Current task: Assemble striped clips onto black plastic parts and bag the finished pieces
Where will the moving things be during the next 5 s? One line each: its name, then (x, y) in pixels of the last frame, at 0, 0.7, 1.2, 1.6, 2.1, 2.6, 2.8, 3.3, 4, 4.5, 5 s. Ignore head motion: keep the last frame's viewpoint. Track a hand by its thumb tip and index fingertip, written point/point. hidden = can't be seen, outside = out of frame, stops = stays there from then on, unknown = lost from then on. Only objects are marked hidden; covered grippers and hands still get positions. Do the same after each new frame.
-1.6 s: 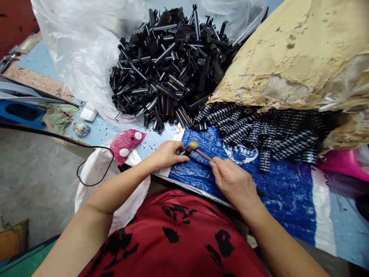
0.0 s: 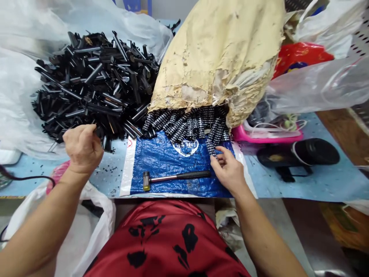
small mallet with yellow tip and black handle: (176, 177) (176, 177) (176, 177) (176, 177) (176, 177) (165, 170) (161, 183) (183, 183) (183, 179) stops
black plastic part: (97, 132) (149, 165) (156, 171) (159, 174) (148, 165) (137, 166) (139, 169) (81, 219) hidden hidden hidden
striped clip: (212, 149) (188, 169) (165, 168) (161, 175) hidden hidden hidden hidden hidden hidden hidden
black plastic part: hidden hidden hidden hidden hidden hidden hidden hidden hidden (79, 136) (138, 175)
striped clip: hidden hidden hidden hidden hidden hidden hidden hidden (175, 136) (175, 136) (184, 165)
left hand: (101, 136)/(99, 128) (156, 161)/(154, 163) (170, 173)/(163, 177) (161, 164)/(165, 167) (151, 165)/(153, 162) (144, 170)/(140, 167) (144, 172)/(138, 168) (104, 202)/(100, 195) (85, 148)/(85, 144) (79, 136)/(67, 129) (142, 157)/(145, 158)
right hand: (210, 157)/(214, 148) (195, 150)/(180, 154) (163, 191)/(174, 157) (159, 191)/(168, 167) (165, 186)/(168, 166) (164, 169)/(163, 166) (159, 182)/(154, 175) (180, 183)/(177, 179) (183, 133)/(178, 132) (183, 140)/(180, 136) (188, 144)/(176, 150)

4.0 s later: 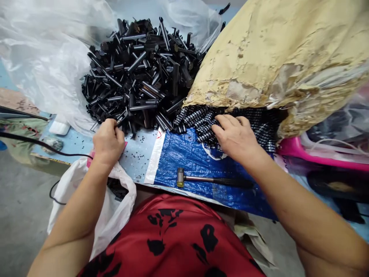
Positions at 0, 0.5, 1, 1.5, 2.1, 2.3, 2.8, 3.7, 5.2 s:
small mallet with yellow tip and black handle: (214, 181) (214, 181) (214, 181) (214, 181) (214, 181) (214, 181) (214, 181) (192, 185) (231, 182)
black plastic part: hidden (120, 118) (167, 166) (193, 164) (188, 165) (189, 168) (176, 159) (170, 162) hidden
striped clip: (208, 134) (209, 134) (219, 167) (203, 159) (189, 168) (191, 171) hidden hidden hidden
left hand: (120, 131)/(121, 127) (120, 119)/(112, 111) (173, 149)/(174, 151) (205, 171)/(202, 163) (190, 156)/(190, 162) (194, 160)/(192, 162) (183, 162)/(180, 157) (175, 166)/(168, 161) (141, 150)/(136, 147)
right hand: (219, 132)/(212, 130) (219, 139)/(215, 135) (231, 146)/(211, 150) (213, 153)/(198, 148) (184, 187)/(204, 159) (185, 187)/(201, 161) (193, 184)/(199, 165) (183, 184)/(181, 179) (238, 157)/(231, 147)

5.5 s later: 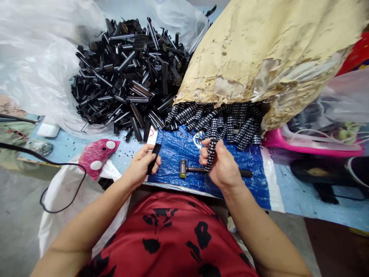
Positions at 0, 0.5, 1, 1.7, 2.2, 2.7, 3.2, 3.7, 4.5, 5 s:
small mallet with yellow tip and black handle: (214, 172) (214, 172) (214, 172) (216, 176) (190, 167) (199, 178) (204, 173) stops
black plastic part: (153, 158) (187, 157) (181, 161) (163, 158) (161, 156) (133, 174) hidden hidden hidden hidden
striped clip: (210, 155) (200, 151) (184, 168) hidden hidden hidden hidden hidden hidden hidden
black plastic part: hidden hidden hidden hidden hidden hidden hidden (158, 146) (181, 159) (184, 161)
striped clip: hidden hidden hidden hidden hidden hidden (212, 139) (223, 152) (191, 155) (186, 164)
left hand: (159, 153)/(157, 151) (202, 165)/(194, 162) (180, 150)/(184, 158) (169, 160)/(168, 156) (169, 164)/(161, 159) (140, 176)/(135, 172) (151, 132)/(147, 134) (160, 140)/(159, 139) (197, 164)/(190, 164) (189, 155)/(188, 159)
right hand: (223, 139)/(204, 143) (207, 149)/(194, 142) (177, 181)/(195, 153) (203, 172)/(203, 166) (186, 168)/(182, 161) (194, 179)/(190, 173) (209, 139)/(220, 132) (245, 141)/(226, 144) (189, 181)/(205, 139) (180, 178)/(197, 154)

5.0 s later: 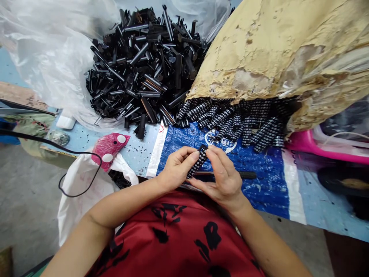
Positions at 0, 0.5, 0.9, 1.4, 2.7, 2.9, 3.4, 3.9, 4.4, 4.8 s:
small mallet with yellow tip and black handle: (218, 175) (219, 178) (205, 164) (201, 176) (217, 172) stops
black plastic part: (195, 159) (171, 151) (171, 153) (168, 155) hidden hidden hidden hidden hidden hidden
black plastic part: hidden hidden hidden hidden (157, 146) (163, 148) (188, 154) (188, 156) (193, 159) (181, 153)
striped clip: hidden hidden hidden hidden (211, 159) (209, 161) (215, 162) (199, 155) (195, 161) (182, 156)
left hand: (201, 153)/(200, 157) (178, 156)/(176, 152) (177, 162)/(168, 157) (167, 162)/(161, 157) (159, 137)/(155, 142) (171, 147)/(167, 143) (195, 154)/(192, 162) (202, 163)/(194, 164) (197, 154)/(198, 156) (185, 153)/(182, 152)
right hand: (190, 176)/(211, 153) (207, 176)/(206, 167) (199, 164)/(196, 159) (196, 177)/(189, 170) (221, 148)/(207, 136) (221, 144)/(200, 146) (231, 144)/(207, 145) (189, 181)/(214, 139) (187, 177)/(208, 154) (190, 177)/(201, 152)

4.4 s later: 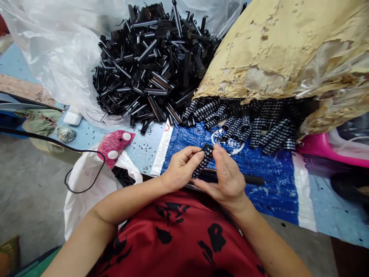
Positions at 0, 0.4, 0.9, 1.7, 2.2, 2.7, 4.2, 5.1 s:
small mallet with yellow tip and black handle: (224, 175) (224, 175) (209, 163) (209, 161) (216, 169) (225, 169) stops
black plastic part: (200, 158) (187, 152) (171, 151) (173, 148) hidden hidden hidden hidden
striped clip: (202, 161) (188, 156) hidden hidden hidden hidden hidden hidden
black plastic part: hidden hidden hidden hidden (146, 121) (150, 132) (202, 156) (183, 149)
striped clip: hidden hidden hidden hidden hidden (226, 133) (213, 156) hidden
left hand: (205, 153)/(205, 156) (192, 152)/(188, 151) (179, 158)/(172, 154) (172, 158)/(169, 154) (150, 126)/(149, 126) (155, 129)/(149, 128) (219, 166)/(210, 163) (191, 154)/(191, 148)
right hand: (192, 176)/(217, 154) (195, 177)/(208, 152) (202, 162)/(200, 159) (202, 159)/(203, 158) (205, 166)/(207, 160) (223, 133)/(231, 133) (202, 181)/(231, 142) (205, 173)/(215, 154)

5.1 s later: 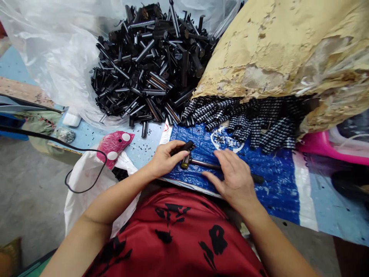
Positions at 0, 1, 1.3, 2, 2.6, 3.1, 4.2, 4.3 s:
small mallet with yellow tip and black handle: (221, 169) (202, 179) (220, 175) stops
black plastic part: (182, 148) (174, 153) hidden hidden hidden hidden hidden hidden
black plastic part: hidden hidden hidden (136, 123) (155, 134) (189, 152) (199, 160) (198, 161)
striped clip: hidden hidden hidden (237, 119) (254, 138) (224, 162) (201, 163) (199, 165)
left hand: (190, 153)/(190, 148) (176, 159)/(170, 154) (144, 149)/(138, 147) (134, 128)/(134, 125) (157, 126)/(157, 122) (196, 147)/(195, 148) (207, 152)/(205, 156) (206, 154)/(204, 157)
right hand: (205, 173)/(214, 154) (197, 179)/(190, 172) (207, 172)/(209, 166) (233, 122)/(245, 115) (282, 126)/(268, 129) (237, 140)/(216, 143) (193, 175)/(212, 152) (192, 175)/(210, 151)

